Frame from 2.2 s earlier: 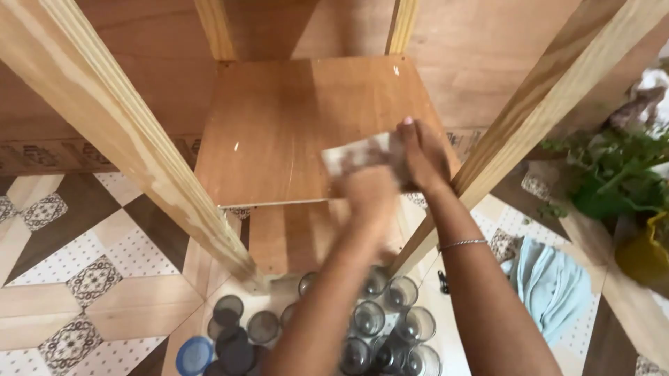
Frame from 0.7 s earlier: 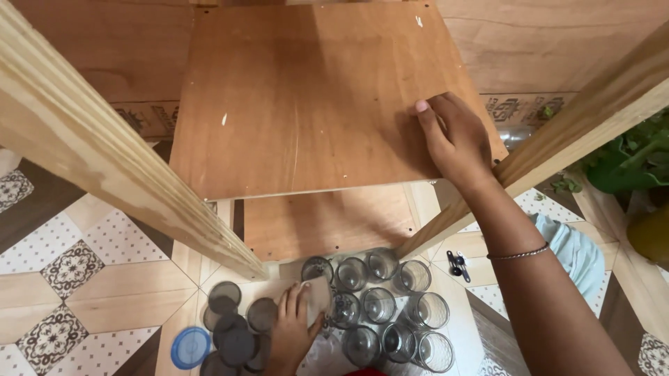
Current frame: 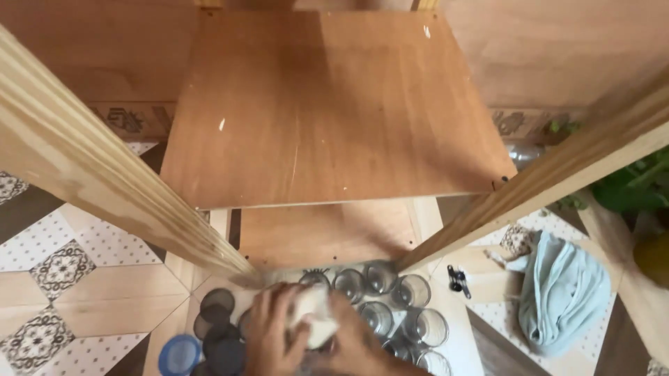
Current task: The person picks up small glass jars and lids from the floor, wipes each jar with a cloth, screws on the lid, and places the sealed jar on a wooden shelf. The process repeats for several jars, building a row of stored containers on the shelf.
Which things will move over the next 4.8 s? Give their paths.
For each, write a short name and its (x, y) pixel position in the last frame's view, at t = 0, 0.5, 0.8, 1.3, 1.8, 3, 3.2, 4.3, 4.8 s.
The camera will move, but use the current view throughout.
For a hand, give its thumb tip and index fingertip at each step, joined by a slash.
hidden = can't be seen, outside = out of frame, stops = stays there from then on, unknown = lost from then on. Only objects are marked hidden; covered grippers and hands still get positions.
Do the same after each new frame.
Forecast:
small off-white cloth: (313, 313) (329, 268) (324, 266) (319, 258) (322, 290) (276, 339) stops
smoky quilted glass jar: (317, 345) (339, 296) (354, 296) (343, 309) (347, 299) (344, 293) (342, 295) (344, 320) (339, 318)
dark round jar lid: (249, 324) (249, 324) (249, 324) (249, 324) (249, 324) (267, 320) (279, 308) (328, 328) (322, 323)
left hand: (307, 323)/(298, 290) (331, 253)/(342, 262) (331, 267)/(321, 241) (315, 267)/(323, 257) (323, 275)/(338, 271) (285, 319)/(274, 315) (281, 319)/(275, 317) (348, 329)/(337, 296) (338, 314)/(326, 294)
right hand: (314, 353)/(316, 308) (335, 330)/(353, 268) (364, 271)/(366, 249) (361, 287)/(360, 266) (357, 287)/(368, 262) (339, 327)/(353, 272) (338, 329)/(354, 275) (333, 351)/(341, 294) (343, 350)/(343, 298)

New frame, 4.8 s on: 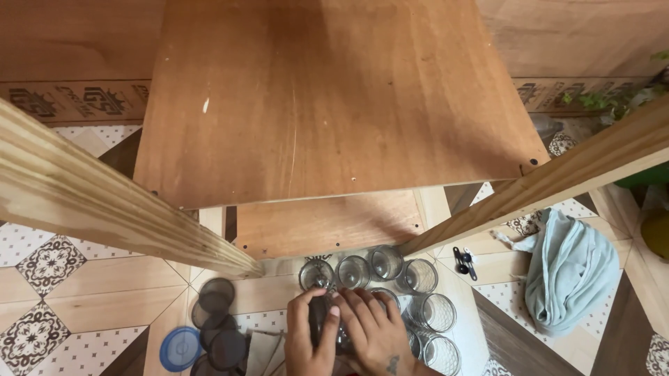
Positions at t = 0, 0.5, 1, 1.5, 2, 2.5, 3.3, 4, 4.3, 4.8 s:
smoky quilted glass jar: (340, 326) (363, 340) (479, 67) (415, 137) (453, 125) (407, 111) (361, 119) (435, 145) (397, 121) (412, 147)
dark round jar lid: (318, 322) (338, 354) hidden (210, 167) hidden (275, 152) (197, 152) hidden (283, 164) hidden
left hand: (335, 311)/(321, 290) (370, 355)/(361, 315) unknown
right hand: (340, 348)/(341, 295) (353, 366)/(348, 297) outside (414, 190)/(484, 1) (491, 17)/(419, 46) (464, 74)/(461, 8) (430, 46)/(408, 8) (459, 47)/(396, 86) (466, 45)/(429, 30) (423, 72)/(366, 90)

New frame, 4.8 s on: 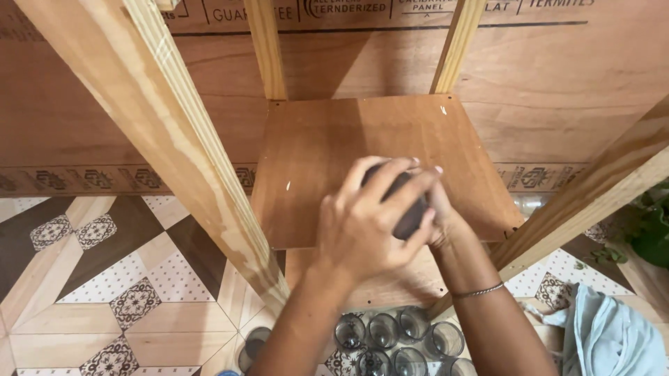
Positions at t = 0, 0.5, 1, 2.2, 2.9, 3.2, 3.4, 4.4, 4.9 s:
smoky quilted glass jar: (410, 198) (399, 198) (368, 180) (388, 180) (381, 180) (390, 192) (397, 196) (399, 188) (414, 202)
dark round jar lid: (394, 201) (379, 213) (320, 172) (339, 181) (337, 180) (334, 183) (340, 187) (358, 199) (358, 202)
left hand: (431, 215)/(434, 175) (410, 226)/(405, 184) (348, 162)/(333, 135) (371, 176)/(358, 123) (354, 171)/(345, 130) (339, 164)/(346, 137) (342, 166)/(352, 139) (404, 212)/(359, 149) (343, 187)/(358, 146)
right hand: (413, 156)/(381, 165) (409, 158)/(373, 171) (405, 152)/(389, 141) (427, 151)/(404, 144) (425, 145)/(397, 139) (404, 215)/(423, 162) (414, 226)/(432, 168) (441, 159)/(412, 146) (442, 217)/(445, 163)

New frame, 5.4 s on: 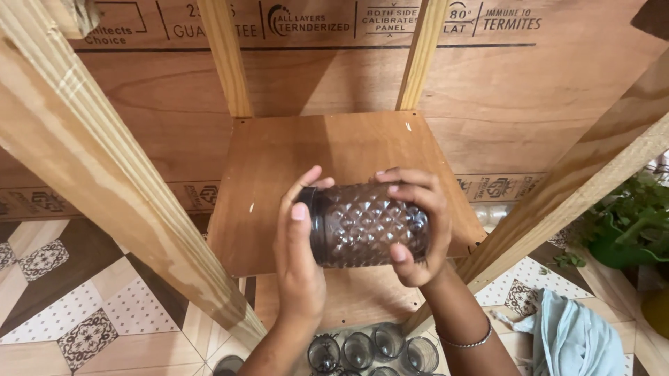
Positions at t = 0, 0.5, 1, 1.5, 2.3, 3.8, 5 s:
smoky quilted glass jar: (370, 225) (375, 222) (387, 234) (356, 206) (364, 220) (361, 218) (367, 224)
dark round jar lid: (310, 226) (313, 224) (376, 248) (291, 218) (306, 217) (305, 221) (308, 226)
left hand: (294, 208)/(315, 174) (304, 216)/(315, 172) (403, 255)/(409, 222) (305, 209)/(301, 167) (299, 200)/(309, 165) (322, 209)/(309, 163) (295, 208)/(311, 169)
right hand: (391, 242)/(396, 189) (401, 231)/(400, 182) (389, 190)/(358, 189) (402, 175)/(375, 168) (385, 227)/(390, 185) (393, 214)/(384, 181) (388, 236)/(391, 187)

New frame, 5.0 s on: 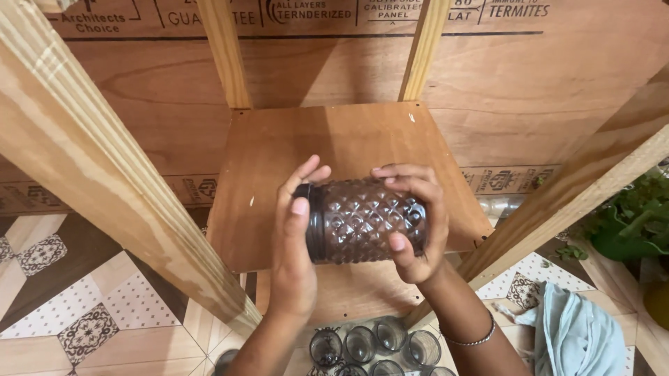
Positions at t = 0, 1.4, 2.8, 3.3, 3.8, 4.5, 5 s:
smoky quilted glass jar: (370, 220) (344, 224) (274, 124) (274, 118) stops
dark round jar lid: (309, 222) (287, 217) (271, 93) (270, 90) stops
dark round jar lid: hidden hidden hidden hidden hidden (231, 361) (245, 369)
left hand: (295, 205)/(312, 164) (295, 193)/(290, 164) (286, 154)/(260, 145) (296, 160)/(268, 135) (294, 163)/(273, 141) (296, 315)/(291, 299) outside/(247, 361)
right hand: (392, 234)/(395, 183) (366, 233)/(377, 189) (307, 178)/(314, 148) (310, 178)/(313, 155) (311, 177)/(313, 163) (311, 363)/(308, 345) (329, 361)/(322, 320)

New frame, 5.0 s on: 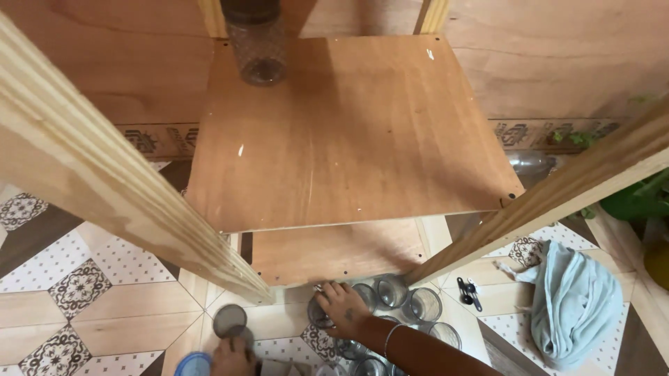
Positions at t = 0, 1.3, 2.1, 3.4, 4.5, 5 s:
smoky quilted glass jar: (324, 310) (344, 325) (388, 323) (394, 128) (420, 132) (385, 141)
dark round jar lid: (239, 338) (306, 330) (324, 325) (279, 128) (328, 123) (308, 136)
left hand: (257, 349)/(241, 332) (327, 327)/(311, 300) (349, 306)/(344, 276) (282, 74)/(285, 42) (318, 80)/(325, 57) (340, 96)/(324, 63)
right hand: (327, 333)/(319, 292) (343, 358)/(341, 286) (408, 359)/(413, 275) (508, 112)/(450, 45) (482, 118)/(469, 65) (450, 122)/(425, 86)

